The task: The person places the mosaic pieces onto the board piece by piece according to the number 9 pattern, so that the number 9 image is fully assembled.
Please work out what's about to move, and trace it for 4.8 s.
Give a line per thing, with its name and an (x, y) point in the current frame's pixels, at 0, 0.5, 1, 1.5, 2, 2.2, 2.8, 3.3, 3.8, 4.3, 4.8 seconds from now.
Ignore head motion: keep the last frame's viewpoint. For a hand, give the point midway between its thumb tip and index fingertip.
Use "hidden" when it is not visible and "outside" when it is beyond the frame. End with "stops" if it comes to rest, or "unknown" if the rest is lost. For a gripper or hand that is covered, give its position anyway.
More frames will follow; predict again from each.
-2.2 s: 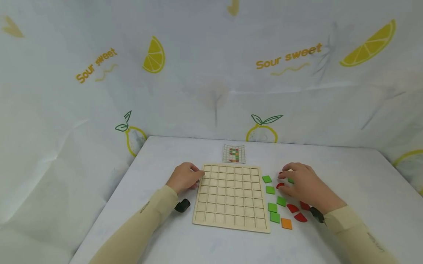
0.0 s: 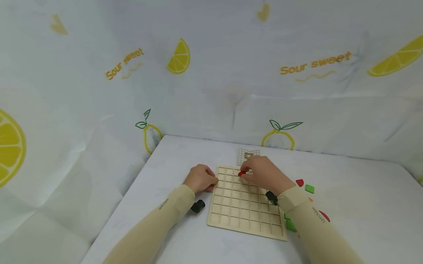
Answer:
right hand: (247, 177) (243, 180) (243, 181) (243, 180) (243, 180) (243, 180) (272, 178) (314, 187) (316, 192) stops

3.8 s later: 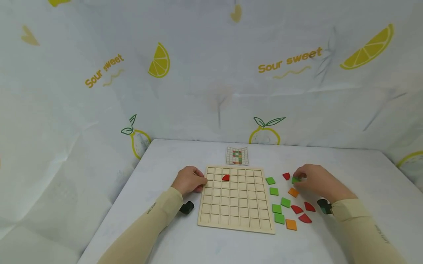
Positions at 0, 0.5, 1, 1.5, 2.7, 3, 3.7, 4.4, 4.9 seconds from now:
green square tile: (296, 180) (296, 179) (296, 179) (295, 178) (240, 173) (234, 175) stops
right hand: (301, 184) (301, 184) (301, 183) (300, 183) (244, 176) (237, 178) stops

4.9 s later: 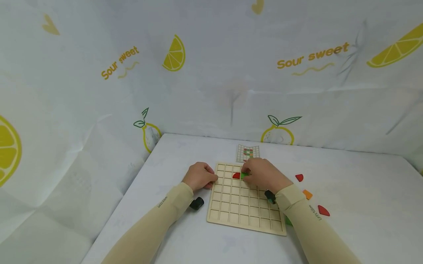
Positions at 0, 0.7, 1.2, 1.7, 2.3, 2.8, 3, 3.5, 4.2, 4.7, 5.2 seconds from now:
red quarter-circle tile: (299, 177) (299, 177) (299, 177) (299, 177) (300, 176) (300, 176) (298, 176) (283, 171) (255, 174) stops
right hand: (249, 178) (249, 177) (283, 175) (314, 182) (304, 181) (305, 181) (304, 181) (287, 176) (259, 178) stops

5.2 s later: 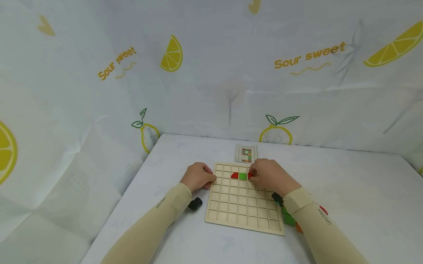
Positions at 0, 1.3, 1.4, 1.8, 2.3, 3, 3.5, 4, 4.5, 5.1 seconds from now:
green square tile: (281, 181) (281, 181) (281, 181) (281, 181) (284, 179) (295, 178) (294, 177) (277, 176) (247, 176) (234, 181)
right hand: (256, 179) (278, 176) (284, 177) (289, 184) (289, 183) (303, 182) (302, 182) (285, 179) (253, 179) (241, 184)

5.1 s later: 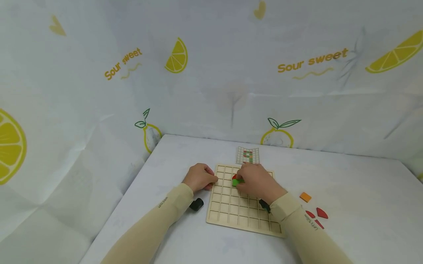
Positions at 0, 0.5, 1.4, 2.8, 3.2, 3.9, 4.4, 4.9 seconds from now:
red quarter-circle tile: (319, 224) (319, 224) (319, 224) (319, 224) (320, 226) (317, 223) (284, 198) (250, 189)
right hand: (242, 185) (242, 185) (243, 185) (323, 232) (324, 232) (325, 230) (290, 205) (257, 194)

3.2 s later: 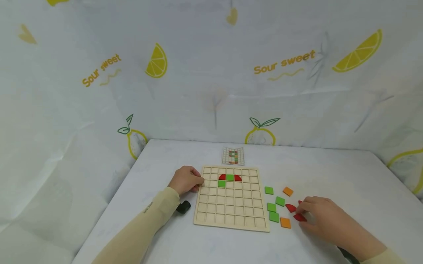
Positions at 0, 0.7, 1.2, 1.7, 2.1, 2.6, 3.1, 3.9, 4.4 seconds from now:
red quarter-circle tile: (299, 218) (297, 215) (265, 194) (234, 187) (223, 189) stops
right hand: (303, 224) (304, 221) (272, 200) (241, 192) (230, 193) (229, 194) (229, 194) (247, 185) (275, 192)

